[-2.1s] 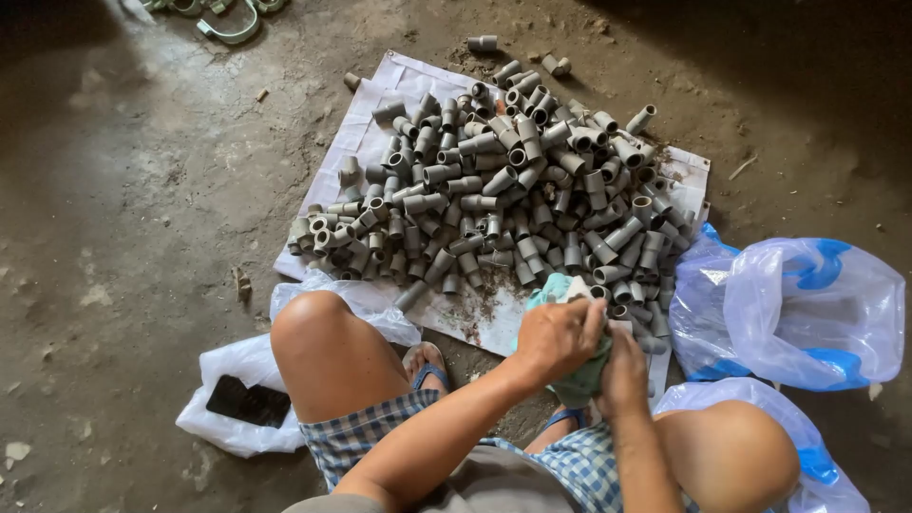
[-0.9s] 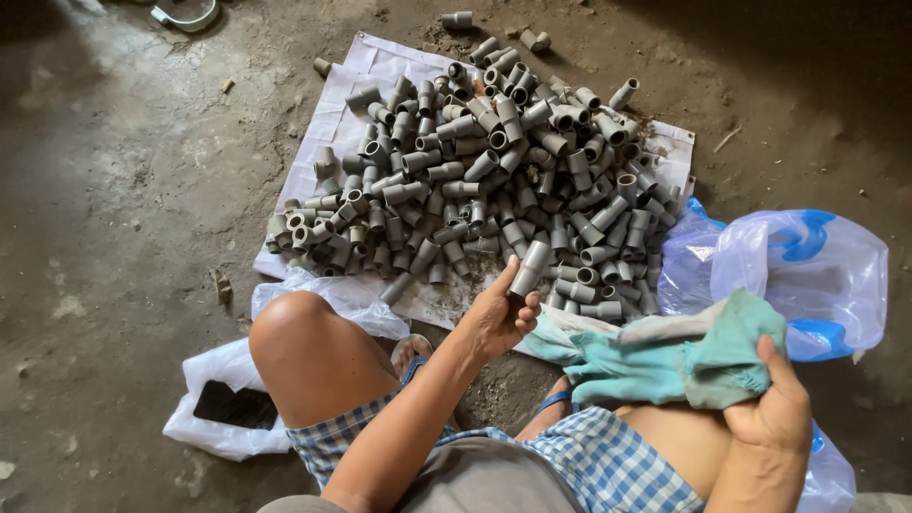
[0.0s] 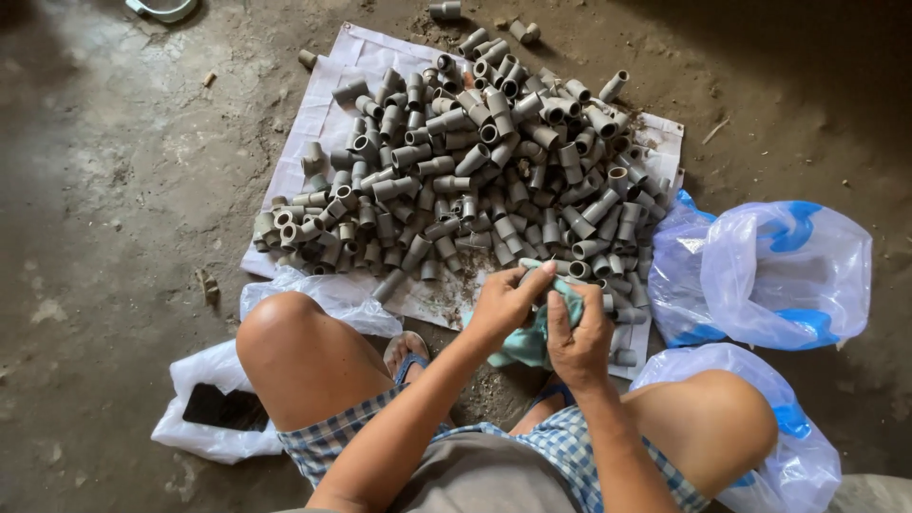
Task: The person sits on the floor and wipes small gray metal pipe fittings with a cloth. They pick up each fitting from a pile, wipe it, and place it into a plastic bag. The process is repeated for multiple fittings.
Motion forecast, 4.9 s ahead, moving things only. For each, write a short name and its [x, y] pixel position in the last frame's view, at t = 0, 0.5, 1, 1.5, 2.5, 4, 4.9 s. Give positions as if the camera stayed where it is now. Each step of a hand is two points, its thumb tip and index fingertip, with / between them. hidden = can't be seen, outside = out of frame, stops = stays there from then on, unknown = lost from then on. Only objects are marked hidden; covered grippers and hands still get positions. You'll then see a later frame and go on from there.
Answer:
teal wiping cloth: [539, 325] [544, 338] [541, 318] [532, 331] [597, 356] [586, 323] [699, 331]
gray pipe fitting: [542, 271] [539, 287] hidden hidden [552, 290] [547, 347] [566, 336]
left hand: [554, 268]/[544, 296] [570, 281]/[551, 280] [544, 276]/[550, 298] [545, 272]/[546, 294] [527, 259]/[533, 284] [529, 287]/[572, 296] [566, 358]/[590, 282]
right hand: [551, 295]/[559, 291] [566, 300]/[566, 292] [557, 316]/[562, 298] [560, 310]/[566, 294] [651, 341]/[604, 319] [624, 299]/[619, 303] [806, 318]/[794, 307]

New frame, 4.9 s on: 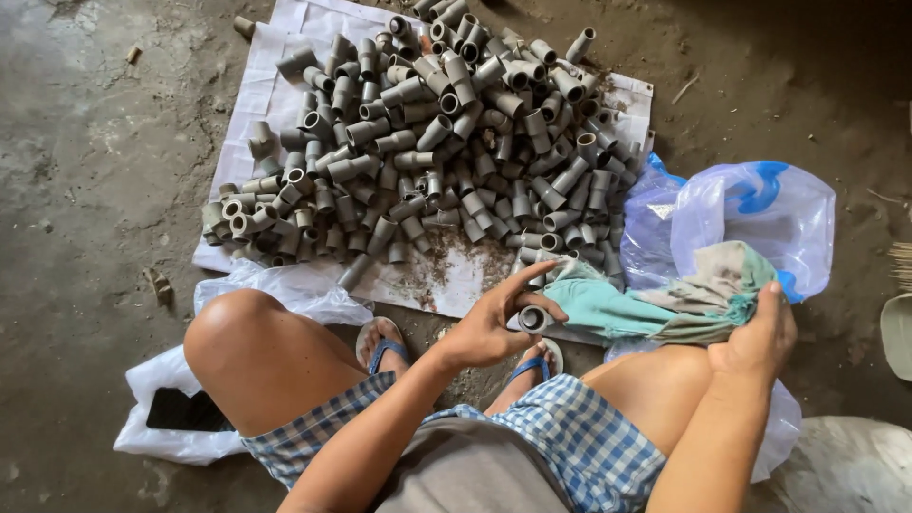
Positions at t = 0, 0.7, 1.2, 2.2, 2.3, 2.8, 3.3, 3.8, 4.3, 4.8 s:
teal wiping cloth: [670, 299] [538, 307] [558, 332] [473, 350] [472, 350] [472, 351] [521, 373] [512, 375] stops
gray pipe fitting: [534, 318] [534, 335] [534, 348] [536, 341] [535, 339] [533, 336] [518, 330] [519, 331] [515, 328] [514, 324]
left hand: [535, 341]/[556, 260] [542, 350]/[567, 307] [553, 363]/[559, 282] [547, 356]/[542, 325] [546, 354]/[540, 324] [545, 350]/[537, 319] [538, 340]/[525, 311] [545, 342]/[513, 319] [540, 333]/[507, 317] [536, 330]/[504, 316]
right hand: [774, 282]/[763, 271] [532, 320]/[526, 308] [565, 314]/[563, 302] [519, 334]/[530, 301] [522, 337]/[527, 299] [520, 338]/[530, 298] [530, 341]/[525, 305] [543, 332]/[527, 317] [535, 333]/[520, 320] [533, 334]/[521, 320]

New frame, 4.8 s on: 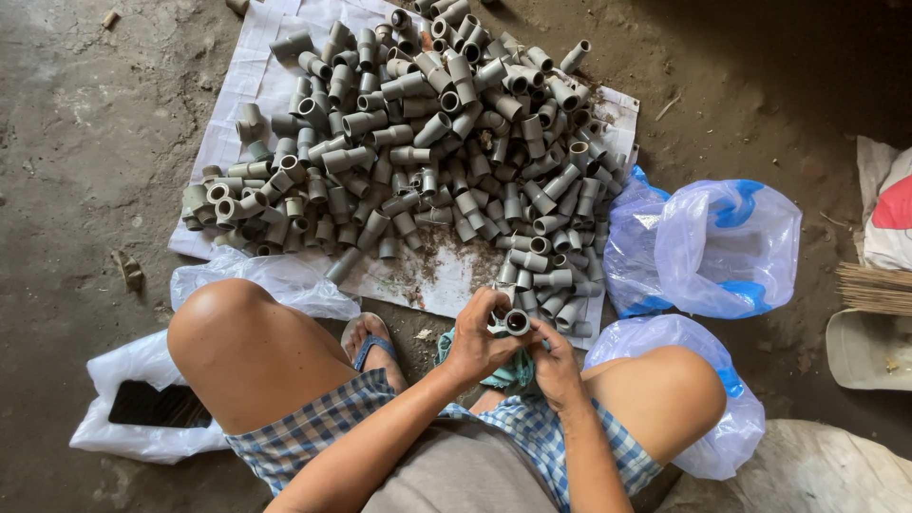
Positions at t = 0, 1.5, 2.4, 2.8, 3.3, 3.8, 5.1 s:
teal wiping cloth: [506, 368] [505, 372] [499, 370] [498, 369] [498, 370] [498, 371] [538, 360]
left hand: [538, 328]/[507, 313] [534, 336]/[506, 316] [520, 334]/[495, 314] [519, 332]/[495, 312] [519, 333]/[495, 312] [519, 334]/[496, 313] [514, 289]/[511, 320]
right hand: [529, 333]/[518, 319] [525, 335]/[510, 321] [518, 334]/[504, 323] [519, 335]/[503, 322] [516, 335]/[501, 323] [518, 335]/[500, 324] [545, 337]/[553, 317]

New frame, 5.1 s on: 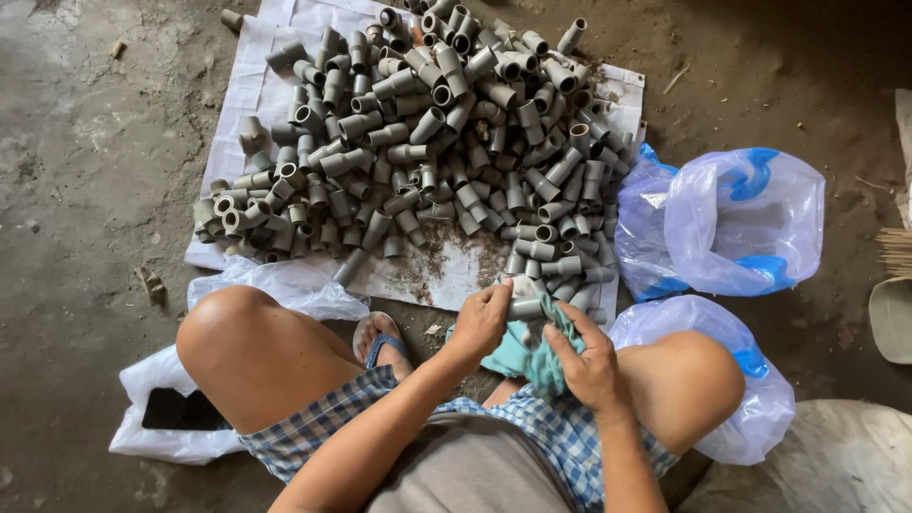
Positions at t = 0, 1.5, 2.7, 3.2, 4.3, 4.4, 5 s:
teal wiping cloth: [539, 349] [553, 309] [532, 311] [531, 321] [648, 291] [660, 287] [643, 240]
gray pipe fitting: [523, 308] hidden hidden [509, 277] [307, 245] [320, 249] [308, 268]
left hand: [510, 279]/[511, 311] [537, 282]/[546, 316] [531, 298]/[529, 311] [476, 251]/[480, 280] [315, 254]/[302, 236] [317, 261]/[310, 244] [231, 142]/[229, 137]
right hand: [544, 326]/[553, 305] [544, 314]/[568, 278] [554, 293]/[559, 296] [592, 275]/[573, 266] [774, 276]/[814, 282] [777, 286]/[820, 295] [742, 206]/[726, 190]

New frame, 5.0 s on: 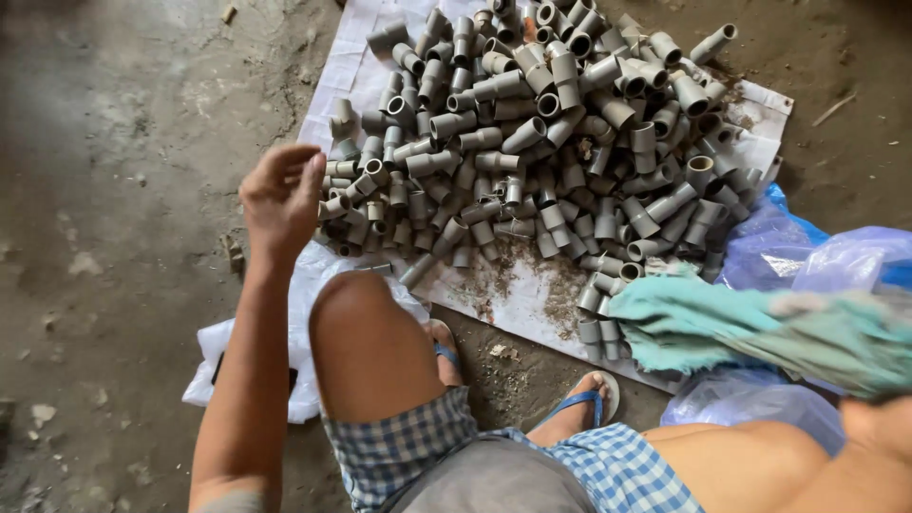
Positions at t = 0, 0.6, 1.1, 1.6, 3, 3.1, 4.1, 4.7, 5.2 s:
teal wiping cloth: [755, 328] [732, 309] [729, 307] [718, 305] [721, 310] [718, 312] [706, 324] [711, 380] [695, 340]
gray pipe fitting: [416, 271] [406, 265] [455, 240] [494, 241] [547, 252] stops
left hand: [326, 162]/[324, 155] [416, 272]/[415, 261] [483, 253]/[455, 237] [502, 250]/[491, 237] [452, 231]/[446, 228] [458, 225]/[448, 233] [679, 337]/[680, 327] [477, 221]/[457, 209] [461, 172]/[461, 174]
right hand: [909, 330]/[886, 297] [830, 302]/[835, 264] [821, 300]/[825, 262] [811, 295]/[814, 263] [817, 306]/[814, 273] [807, 304]/[797, 271] [736, 296]/[762, 280] [803, 371]/[820, 346] [782, 308]/[770, 298]

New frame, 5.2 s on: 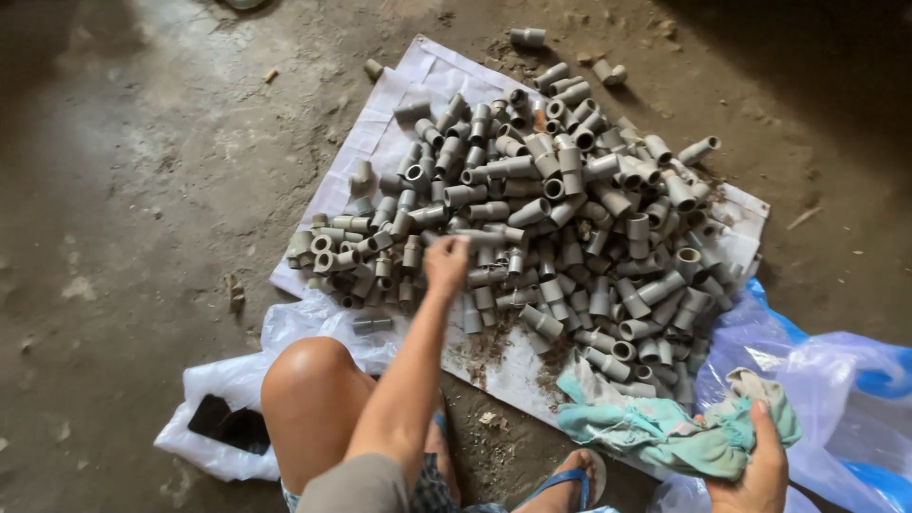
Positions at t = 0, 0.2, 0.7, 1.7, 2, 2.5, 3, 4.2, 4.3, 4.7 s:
teal wiping cloth: [677, 425] [665, 412] [662, 411] [652, 405] [654, 413] [679, 446] [696, 464] [644, 458] [675, 445] [661, 510]
gray pipe fitting: hidden [438, 245] [456, 239] [491, 263] [617, 379] [642, 417] [678, 472] [646, 385] [623, 371] [663, 435]
left hand: [464, 239]/[463, 240] [465, 253]/[460, 269] [468, 261]/[467, 262] [485, 279]/[484, 278] [619, 371]/[617, 372] [716, 501]/[689, 473] [673, 477]/[650, 441] [619, 328]/[654, 343] [596, 319]/[642, 344] [705, 446]/[731, 441]
right hand: [757, 401]/[746, 389] [732, 385]/[723, 371] [726, 385]/[718, 374] [702, 380]/[696, 366] [684, 383]/[689, 379] [714, 448]/[716, 437] [719, 465]/[721, 461] [649, 456]/[673, 426] [711, 455]/[707, 436] [689, 439]/[650, 423]

